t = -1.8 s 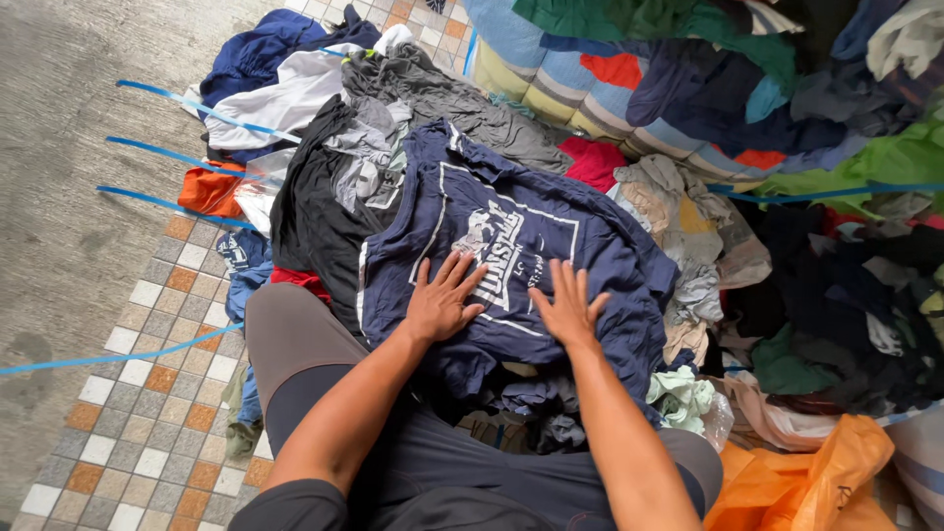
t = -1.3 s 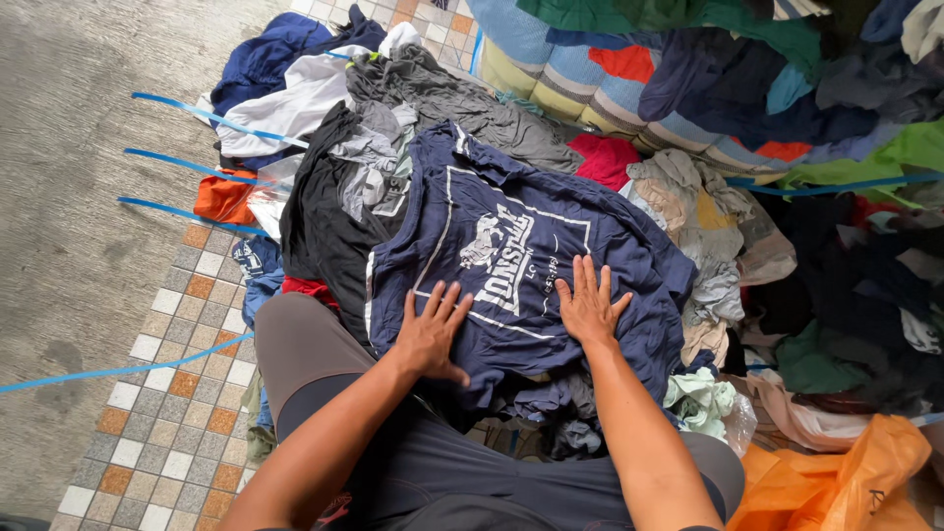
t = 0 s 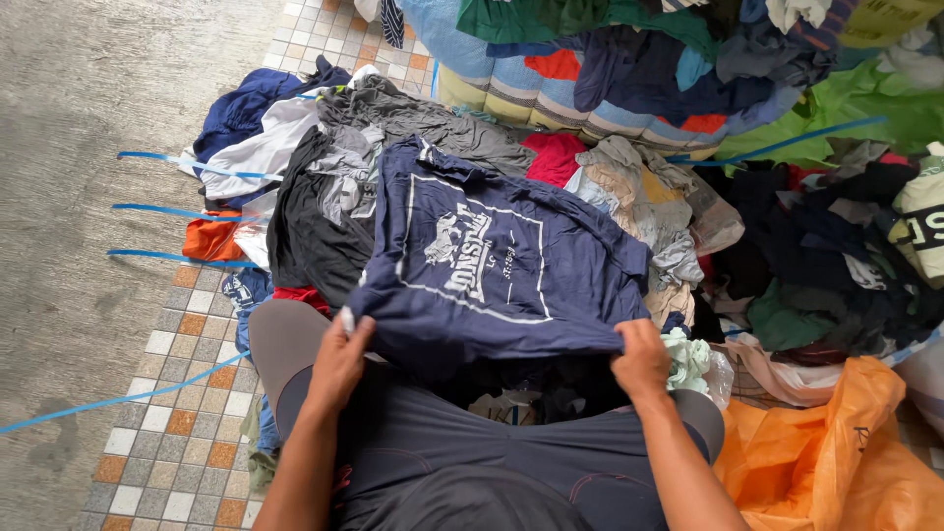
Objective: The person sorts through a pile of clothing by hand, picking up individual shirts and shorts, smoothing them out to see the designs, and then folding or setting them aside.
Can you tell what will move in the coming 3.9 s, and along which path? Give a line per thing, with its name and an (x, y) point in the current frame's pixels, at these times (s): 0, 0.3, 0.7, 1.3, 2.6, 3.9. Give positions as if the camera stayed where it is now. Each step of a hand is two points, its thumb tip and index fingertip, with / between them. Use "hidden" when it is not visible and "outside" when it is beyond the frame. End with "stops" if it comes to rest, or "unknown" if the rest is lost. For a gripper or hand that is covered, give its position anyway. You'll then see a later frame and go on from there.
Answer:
navy Lonsdale T-shirt: (494, 258) (488, 268) (475, 288) (485, 283) stops
left hand: (369, 323)/(374, 307) (364, 368)/(337, 368) (320, 394)/(284, 390) (480, 323)/(443, 270) (486, 326)/(449, 267) (386, 358)/(374, 333)
right hand: (614, 346)/(614, 330) (669, 382)/(645, 363) (655, 428)/(634, 417) (476, 255)/(487, 273) (483, 198)/(490, 200) (534, 390)/(544, 354)

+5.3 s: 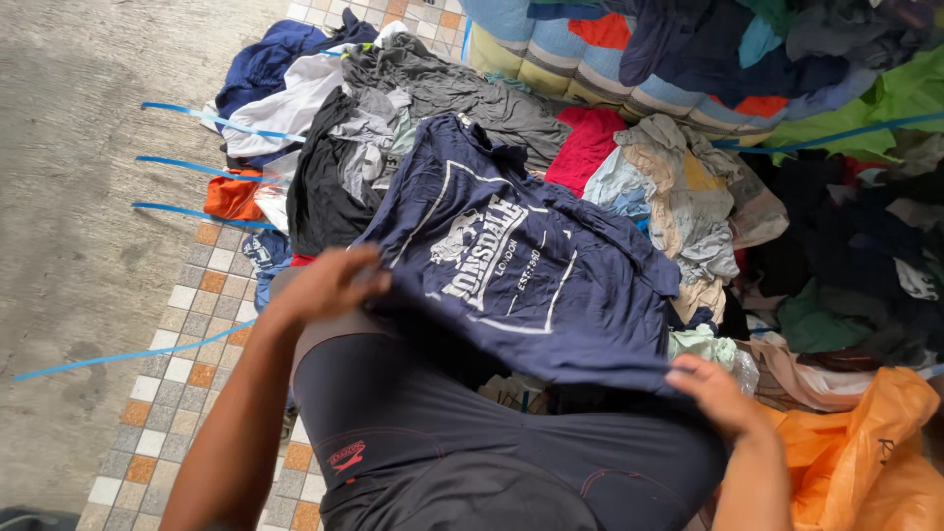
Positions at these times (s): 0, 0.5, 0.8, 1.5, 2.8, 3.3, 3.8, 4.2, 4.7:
navy Lonsdale T-shirt: (513, 265) (530, 239) (527, 243) (523, 248) (533, 240) (536, 283) (541, 286) (529, 278) (539, 282)
left hand: (390, 288)/(375, 286) (427, 247)/(415, 250) (390, 240)/(387, 236) (493, 285)/(485, 236) (459, 119)/(456, 103) (393, 253)/(393, 254) (428, 263)/(402, 190) (395, 235)/(353, 240) (414, 264)/(395, 253)
right hand: (666, 385)/(666, 379) (639, 312)/(654, 304) (701, 317)/(705, 310) (560, 335)/(568, 294) (700, 275)/(700, 267) (662, 330)/(665, 323) (475, 330)/(475, 275) (454, 323)/(468, 272) (399, 304)/(429, 263)

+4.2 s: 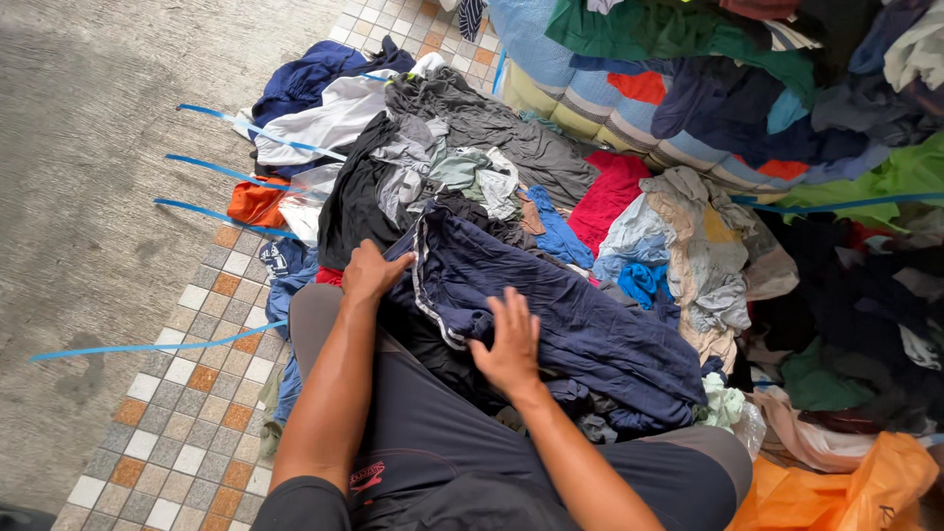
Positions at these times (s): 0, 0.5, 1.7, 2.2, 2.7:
navy Lonsdale T-shirt: (549, 313) (574, 321) (683, 362) (707, 370) (692, 365)
left hand: (422, 258)/(378, 259) (438, 289)/(418, 276) (596, 352)/(569, 329) (592, 359)/(579, 338) (588, 357)/(577, 341)
right hand: (470, 351)/(489, 302) (422, 327)/(452, 289) (678, 380)/(691, 374) (607, 330)/(606, 325) (734, 382)/(731, 384)

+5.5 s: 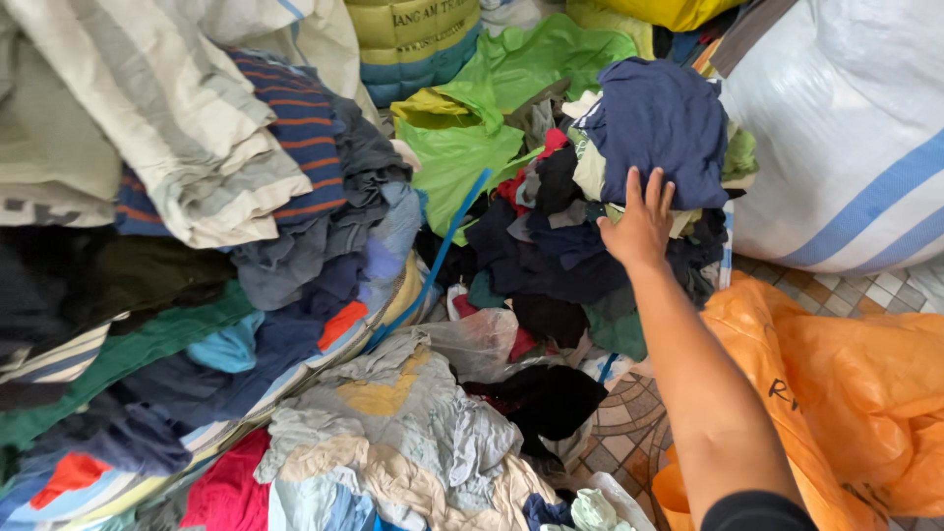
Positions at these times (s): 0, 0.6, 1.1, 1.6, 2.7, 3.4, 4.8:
navy Lonsdale T-shirt: (659, 130) (646, 260) stops
right hand: (591, 228)/(625, 172) outside outside outside outside outside outside

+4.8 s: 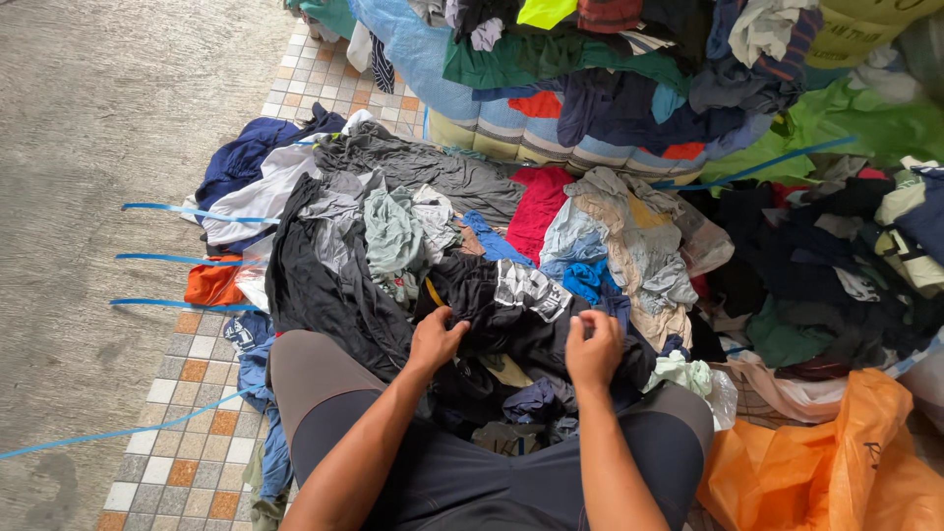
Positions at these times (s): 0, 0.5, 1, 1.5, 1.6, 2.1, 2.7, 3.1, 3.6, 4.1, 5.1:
black CAT logo T-shirt: (516, 313) (527, 328) (526, 336) (526, 323) (568, 291) (647, 213) (523, 305) (516, 300) (513, 307) (519, 295) (540, 318)
left hand: (480, 328)/(464, 317) (479, 346)/(489, 307) (459, 318)/(459, 311) (429, 273)/(434, 271) (441, 222)/(451, 227) (337, 173)/(373, 94) (494, 231)/(505, 189) (475, 356)/(444, 293) (432, 334)/(396, 316) (397, 301)/(404, 307) (407, 243)/(433, 232)
right hand: (571, 321)/(579, 320) (561, 314)/(553, 314) (611, 312)/(604, 309) (609, 345)/(618, 296) (722, 268)/(709, 254) outside (605, 227)/(611, 210) (540, 346)/(556, 316) (576, 351)/(601, 356) (645, 327)/(649, 333) (652, 439)/(653, 427)

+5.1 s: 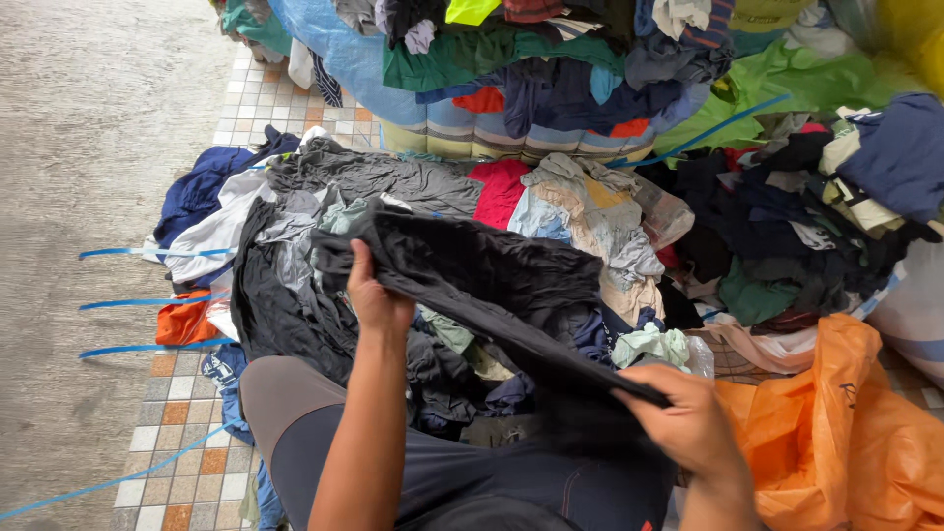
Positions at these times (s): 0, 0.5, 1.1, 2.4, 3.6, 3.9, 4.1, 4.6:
black CAT logo T-shirt: (494, 302) (492, 255) (501, 271) (510, 288) (510, 285) (504, 285) stops
left hand: (358, 248)/(383, 235) (283, 170)/(216, 131) (462, 341)/(429, 290) (405, 298)/(393, 292) (508, 321)/(481, 267) (480, 301)/(442, 257) (449, 317)/(409, 271) (437, 354)/(423, 366)
right hand: (617, 403)/(615, 391) (872, 236)/(874, 232) (485, 317)/(494, 285) (624, 322)/(648, 305) (546, 306)/(565, 285) (546, 305)/(566, 285) (545, 306)/(567, 285) (546, 375)/(562, 318)

